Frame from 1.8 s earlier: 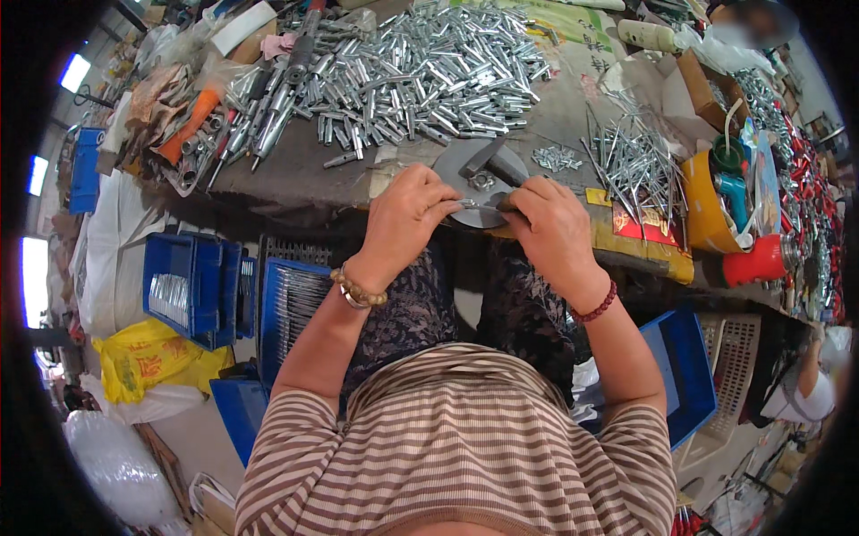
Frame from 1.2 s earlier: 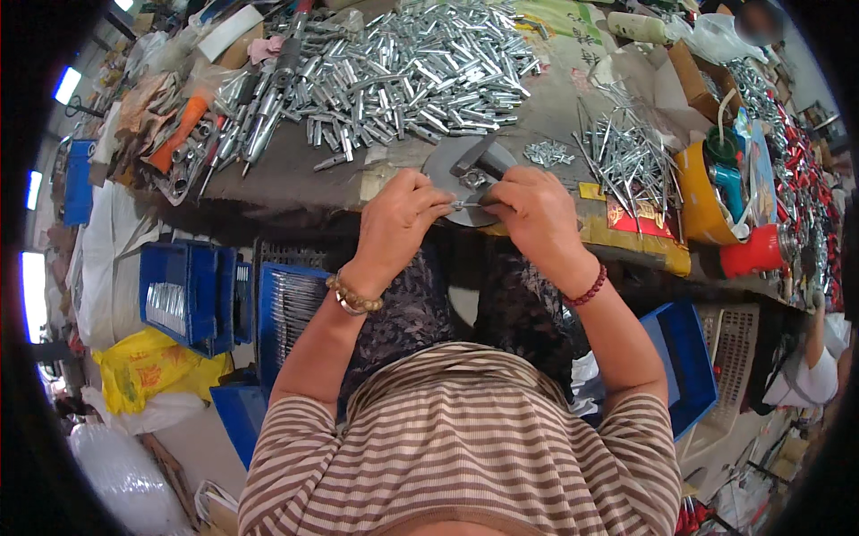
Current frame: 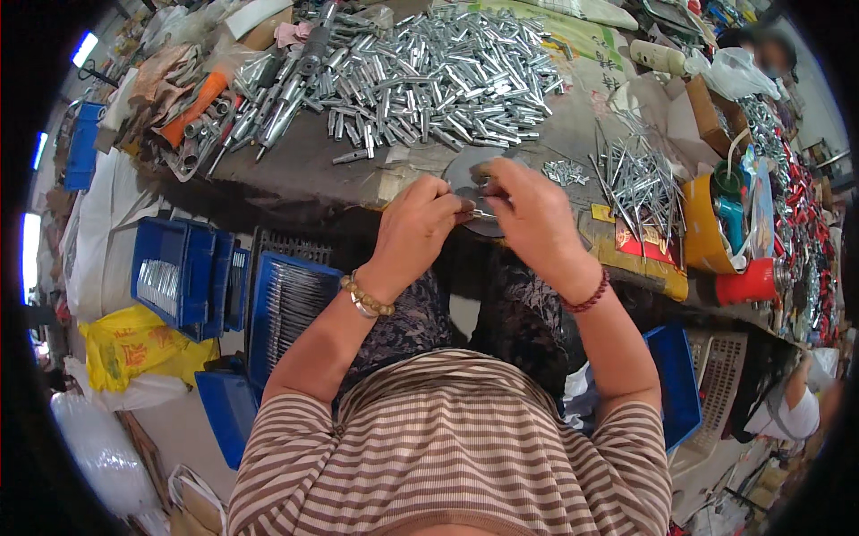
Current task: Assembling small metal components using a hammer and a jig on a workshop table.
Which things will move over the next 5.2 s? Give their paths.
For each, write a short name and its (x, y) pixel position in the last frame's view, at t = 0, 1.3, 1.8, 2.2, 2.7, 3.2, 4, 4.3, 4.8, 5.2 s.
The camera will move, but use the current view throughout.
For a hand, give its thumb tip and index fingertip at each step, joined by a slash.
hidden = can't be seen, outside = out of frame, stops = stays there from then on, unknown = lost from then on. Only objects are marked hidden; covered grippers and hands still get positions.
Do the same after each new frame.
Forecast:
hammer: hidden (526, 186) (520, 211) (536, 211) (530, 186) (520, 183) (523, 186) (529, 204) (537, 193) (519, 200)
thin metal rod: (487, 216) (508, 219) (497, 214) (502, 215) (508, 214) (501, 218) (509, 216) (506, 215) (509, 217) (496, 232)
right hand: (492, 198)/(489, 175) (550, 221)/(548, 193) (546, 249)/(530, 225) (552, 252)/(548, 229) (550, 213)/(544, 177) (525, 227)/(531, 215) (546, 212)/(543, 191) (548, 244)/(541, 216) (547, 230)/(545, 195) (519, 248)/(523, 236)

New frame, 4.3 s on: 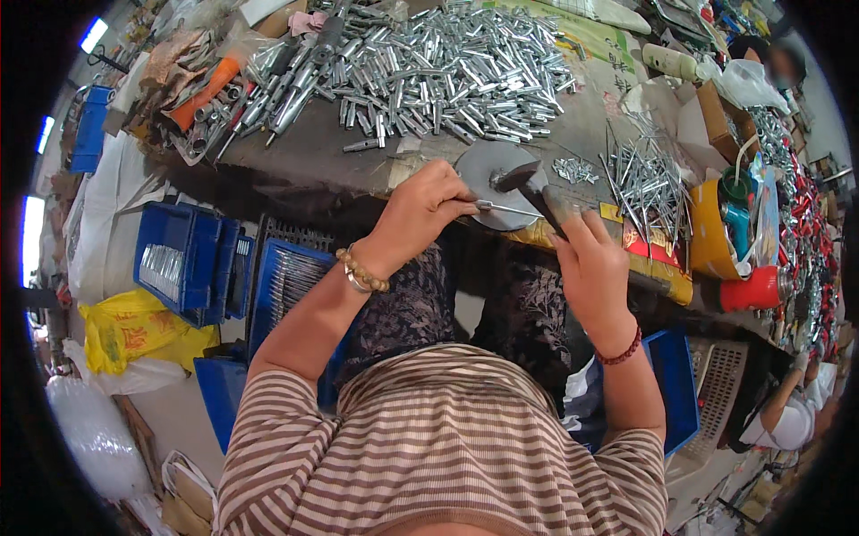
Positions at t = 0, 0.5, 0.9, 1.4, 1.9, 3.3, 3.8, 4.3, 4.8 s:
short silver metal socket: (482, 204) (482, 206) (481, 211) (484, 211) (358, 234) hidden hidden hidden hidden
thin metal rod: (515, 210) (519, 212) (505, 227) (491, 251) (383, 273) hidden hidden hidden hidden
short silver metal socket: (361, 145) (361, 145) (361, 145) (361, 145) (361, 145) (361, 145) (397, 164) (473, 207) (474, 200)
thin metal rod: hidden hidden hidden hidden hidden hidden hidden (605, 150) (511, 210)
left hand: (469, 209)/(467, 201) (469, 210)/(468, 200) (467, 214)/(471, 203) (471, 225)/(459, 188) (368, 249)/(343, 226) (339, 157)/(329, 151) (407, 171)/(397, 167) (470, 217)/(466, 206) (469, 206)/(466, 193)
right hand: (556, 240)/(551, 212) (556, 226)/(556, 192) (527, 244)/(532, 232) (493, 278)/(500, 267) (526, 242)/(526, 219) (530, 232)/(527, 210) (616, 189)/(623, 182) (597, 175)/(608, 172) (533, 223)/(534, 217)

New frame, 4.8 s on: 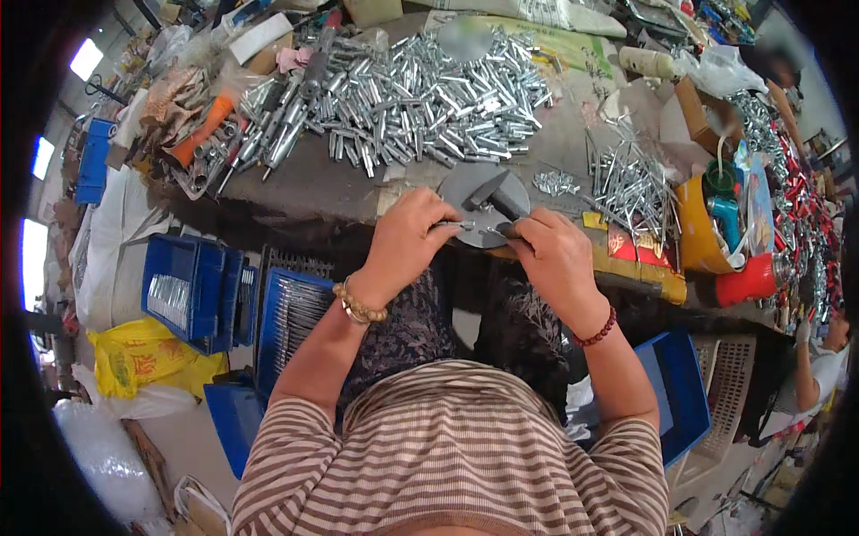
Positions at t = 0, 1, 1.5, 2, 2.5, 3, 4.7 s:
thin metal rod: (494, 232) (478, 239) (500, 236) (497, 236) (494, 235) (482, 234) (497, 238)
right hand: (517, 242)/(517, 236) (495, 243)/(494, 238) (565, 198)/(570, 191) (560, 202)/(565, 198) (508, 227)/(523, 217) (486, 236)/(492, 225) (525, 238)/(521, 224)

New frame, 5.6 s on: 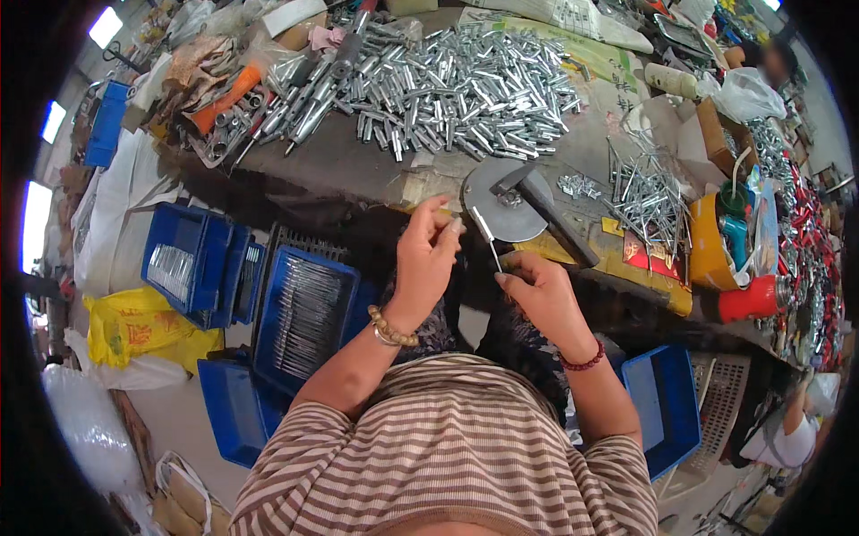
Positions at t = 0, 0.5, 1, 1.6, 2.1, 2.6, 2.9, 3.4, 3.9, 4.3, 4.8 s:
short silver metal socket: (481, 224) (470, 225) (310, 295) hidden hidden hidden hidden hidden hidden hidden hidden
thin metal rod: (495, 257) (480, 265) (336, 316) hidden hidden hidden hidden hidden hidden hidden hidden
short silver metal socket: hidden hidden hidden hidden hidden hidden (453, 188) (480, 222) (483, 217) (489, 223) (489, 222)
thin metal rod: hidden hidden hidden hidden hidden hidden hidden (627, 233) (515, 227) (512, 229) (506, 226)
left hand: (458, 225)/(453, 197) (474, 245)/(456, 210) (320, 300)/(306, 294) (305, 273)/(294, 270) (301, 195)/(294, 195) (393, 158)/(382, 135) (449, 207)/(456, 182) (480, 229)/(479, 215) stops
right hand: (500, 278)/(501, 272) (483, 287)/(484, 278) (544, 233)/(539, 221) (545, 240)/(539, 228) (525, 245)/(519, 241) (557, 262)/(557, 256) (631, 233)/(634, 227) (631, 243)/(630, 236) (536, 239)/(538, 235) (530, 237)/(533, 231) (520, 231)/(521, 224)

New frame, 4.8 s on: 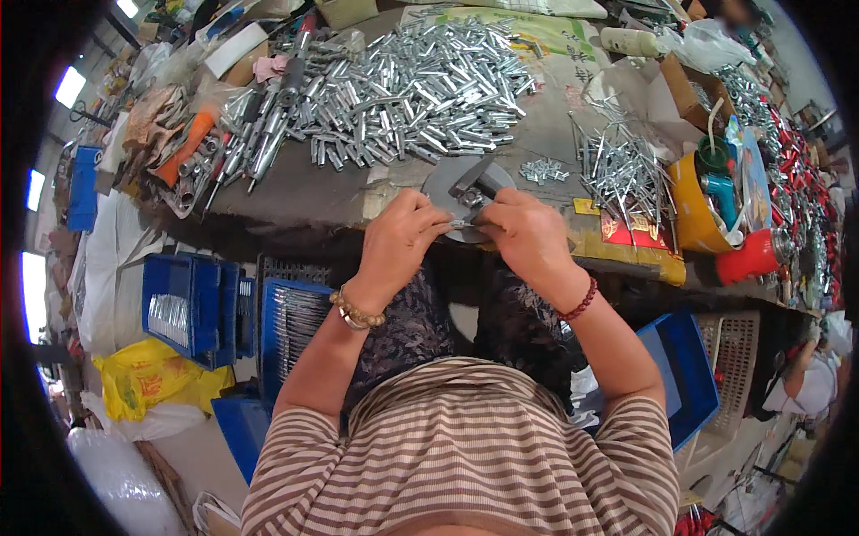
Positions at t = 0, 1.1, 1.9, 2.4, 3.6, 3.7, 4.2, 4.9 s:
hammer: (490, 188) (490, 188) (490, 188) (490, 188) (490, 188) (498, 187) (507, 218) (505, 207)
thin metal rod: (472, 225) (487, 232) (493, 230) hidden (482, 225) (487, 223) stops
right hand: (488, 228)/(488, 221) (546, 194)/(547, 187) (539, 199)/(548, 184) (472, 228)/(458, 198) (505, 216)/(497, 190) (517, 211)/(509, 186) (535, 242)/(521, 217) (523, 227)/(513, 208)

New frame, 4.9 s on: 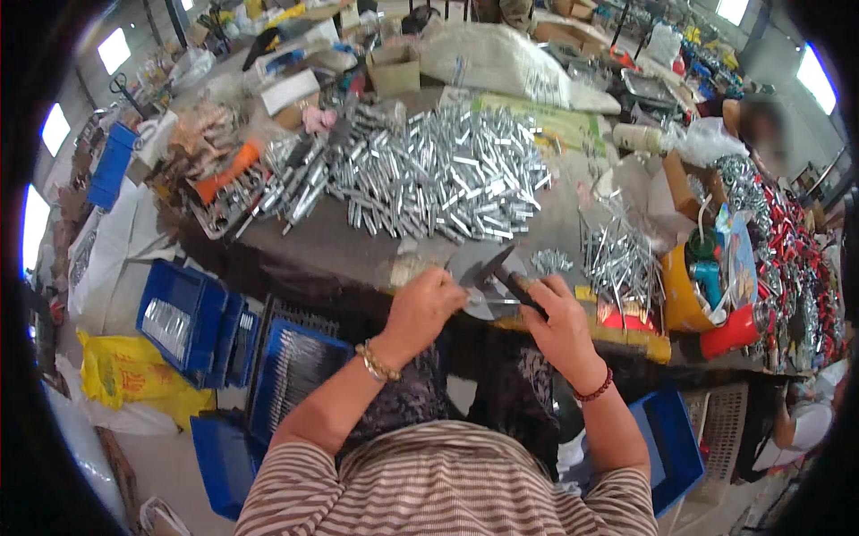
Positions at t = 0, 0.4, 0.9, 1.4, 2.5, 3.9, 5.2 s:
short silver metal socket: (474, 299) (473, 303) (471, 298) (449, 302) hidden hidden hidden
thin metal rod: (502, 301) (497, 313) (481, 330) (461, 344) hidden hidden hidden
left hand: (458, 301)/(461, 296) (463, 305)/(461, 297) (453, 309)/(449, 281) (452, 323)/(434, 291) (284, 339)/(273, 339) (474, 304)/(451, 273) (462, 306)/(461, 294)
right hand: (530, 306)/(524, 290) (517, 329)/(519, 318) (486, 351)/(493, 347) (469, 364)/(471, 347) (526, 312)/(522, 299) (595, 294)/(597, 272) (513, 309)/(515, 303)

